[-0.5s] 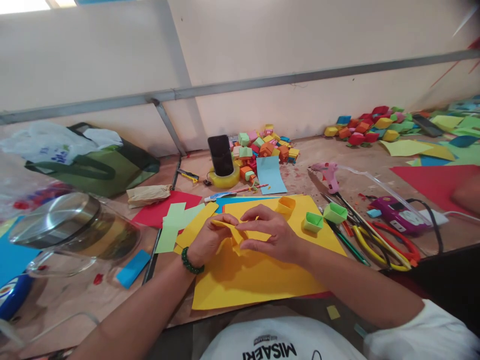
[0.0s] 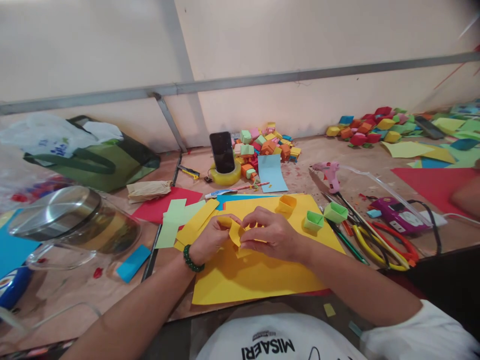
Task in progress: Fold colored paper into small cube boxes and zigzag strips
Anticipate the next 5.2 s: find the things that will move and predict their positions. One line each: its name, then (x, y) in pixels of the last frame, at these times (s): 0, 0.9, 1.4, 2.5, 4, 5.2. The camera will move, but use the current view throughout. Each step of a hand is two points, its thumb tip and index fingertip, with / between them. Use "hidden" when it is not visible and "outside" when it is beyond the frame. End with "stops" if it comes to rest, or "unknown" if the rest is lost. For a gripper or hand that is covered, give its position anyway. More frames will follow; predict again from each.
yellow folded paper box: (236, 235) (239, 233) (239, 232) (243, 239) (241, 230) (242, 249)
left hand: (247, 234)/(243, 230) (236, 232)/(243, 232) (234, 230)/(243, 228) (234, 234)/(245, 228) (233, 226)/(241, 221) (236, 251)/(239, 244)
right hand: (242, 248)/(241, 241) (245, 238)/(245, 236) (245, 233)/(243, 238) (250, 241)/(249, 243) (256, 229)/(247, 235) (258, 237)/(255, 244)

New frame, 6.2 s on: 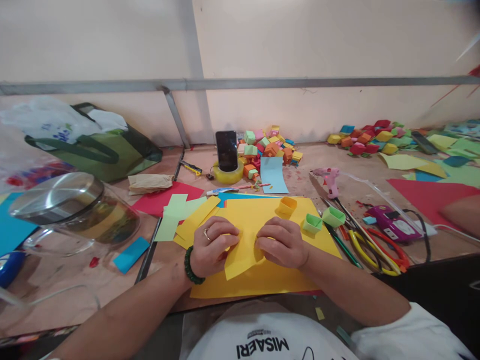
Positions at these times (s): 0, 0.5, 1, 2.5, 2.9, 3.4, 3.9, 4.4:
yellow folded paper box: (246, 250) (242, 250) (239, 239) (244, 240) (246, 234) (246, 231) (240, 222) (240, 223)
left hand: (242, 247)/(241, 245) (237, 244)/(238, 246) (234, 230)/(231, 235) (238, 238)/(241, 232) (239, 235)/(246, 226) (240, 229)/(245, 222) (236, 217)/(239, 218) (241, 219)/(239, 228)
right hand: (260, 243)/(255, 250) (256, 241)/(254, 249) (251, 236)/(254, 241) (254, 238)/(252, 240) (251, 237)/(252, 231) (247, 231)/(253, 230) (247, 224)/(246, 226) (246, 225)/(243, 230)

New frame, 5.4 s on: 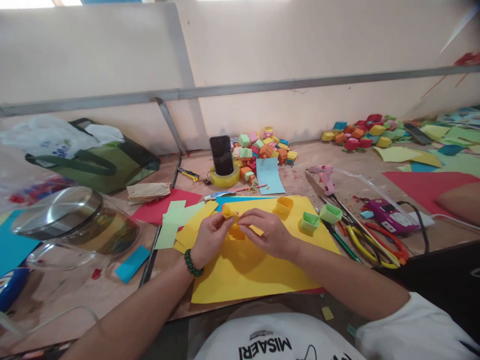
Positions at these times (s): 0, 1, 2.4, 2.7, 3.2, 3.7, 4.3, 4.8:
yellow folded paper box: (236, 223) (228, 225) (234, 242) (237, 242) (238, 242) (241, 240) (245, 248) (243, 246)
left hand: (238, 217)/(239, 221) (235, 223)/(228, 221) (232, 238)/(237, 221) (234, 248)/(242, 222) (236, 250)/(243, 222) (235, 242)/(245, 220) (236, 247)/(247, 233) (236, 246)/(237, 243)
right hand: (245, 224)/(241, 224) (239, 235)/(240, 222) (253, 233)/(245, 237) (250, 236)/(244, 240) (255, 237)/(250, 245) (252, 236)/(248, 239) (259, 230)/(257, 231) (259, 234)/(254, 234)

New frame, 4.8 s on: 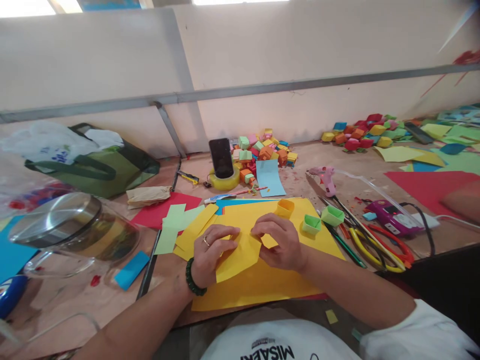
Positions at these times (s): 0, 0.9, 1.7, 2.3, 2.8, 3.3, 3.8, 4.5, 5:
yellow folded paper box: (243, 252) (240, 246) (243, 237) (246, 238) (243, 245) (242, 235) (241, 236) (239, 238) (244, 234)
left hand: (236, 252)/(237, 249) (240, 244)/(244, 234) (236, 235)/(247, 233) (235, 238)/(247, 234) (232, 242)/(248, 229) (236, 233)/(243, 226) (234, 234)/(245, 228) (235, 233)/(242, 237) (239, 235)/(238, 242)
right hand: (259, 239)/(254, 240) (252, 237)/(248, 241) (250, 233)/(244, 232) (252, 234)/(247, 236) (254, 247)/(252, 255) (250, 231)/(248, 235) (248, 233)/(245, 237) (248, 230)/(249, 226) (253, 230)/(253, 232)

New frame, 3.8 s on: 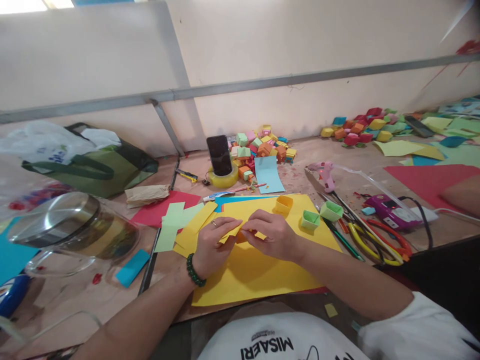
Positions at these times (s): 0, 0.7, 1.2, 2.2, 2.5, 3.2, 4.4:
left hand: (233, 231)/(243, 224) (234, 230)/(241, 234) (238, 232)/(237, 239) (233, 236)/(238, 242) (232, 238)/(240, 243) (228, 210)/(248, 215) (239, 216)/(250, 215)
right hand: (246, 230)/(243, 233) (246, 227)/(247, 222) (251, 226)/(252, 229) (245, 227)/(243, 232) (238, 233)/(244, 236) stops

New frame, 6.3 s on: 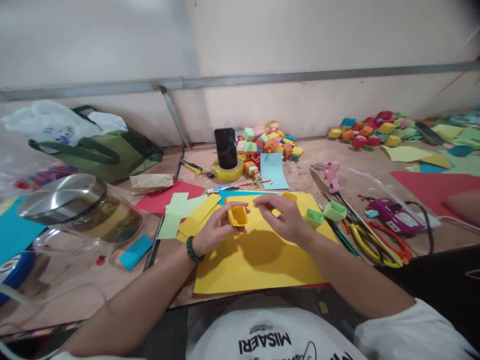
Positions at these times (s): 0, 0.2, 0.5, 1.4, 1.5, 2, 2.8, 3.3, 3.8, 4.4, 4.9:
yellow folded paper box: (238, 216) (236, 224) (241, 222) (242, 222) (242, 222) (243, 219) (246, 217) (243, 227) (238, 232) (239, 226) (242, 228)
left hand: (240, 229)/(250, 208) (231, 237)/(246, 218) (242, 230)/(249, 215) (244, 222)/(254, 207) (245, 225)/(253, 207) (248, 231)/(247, 213) (243, 215)/(251, 205) (246, 240)/(253, 218) (246, 250)/(254, 229) (246, 234)/(249, 222) (247, 240)/(253, 217)
right hand: (263, 207)/(251, 208) (253, 227)/(245, 236) (247, 229)/(249, 236) (252, 224)/(250, 233) (253, 224)/(249, 232) (254, 230)/(248, 229) (250, 222)/(247, 225) (250, 232)/(248, 240) (249, 238)/(247, 244) (249, 239)/(249, 236) (248, 239)/(252, 236)

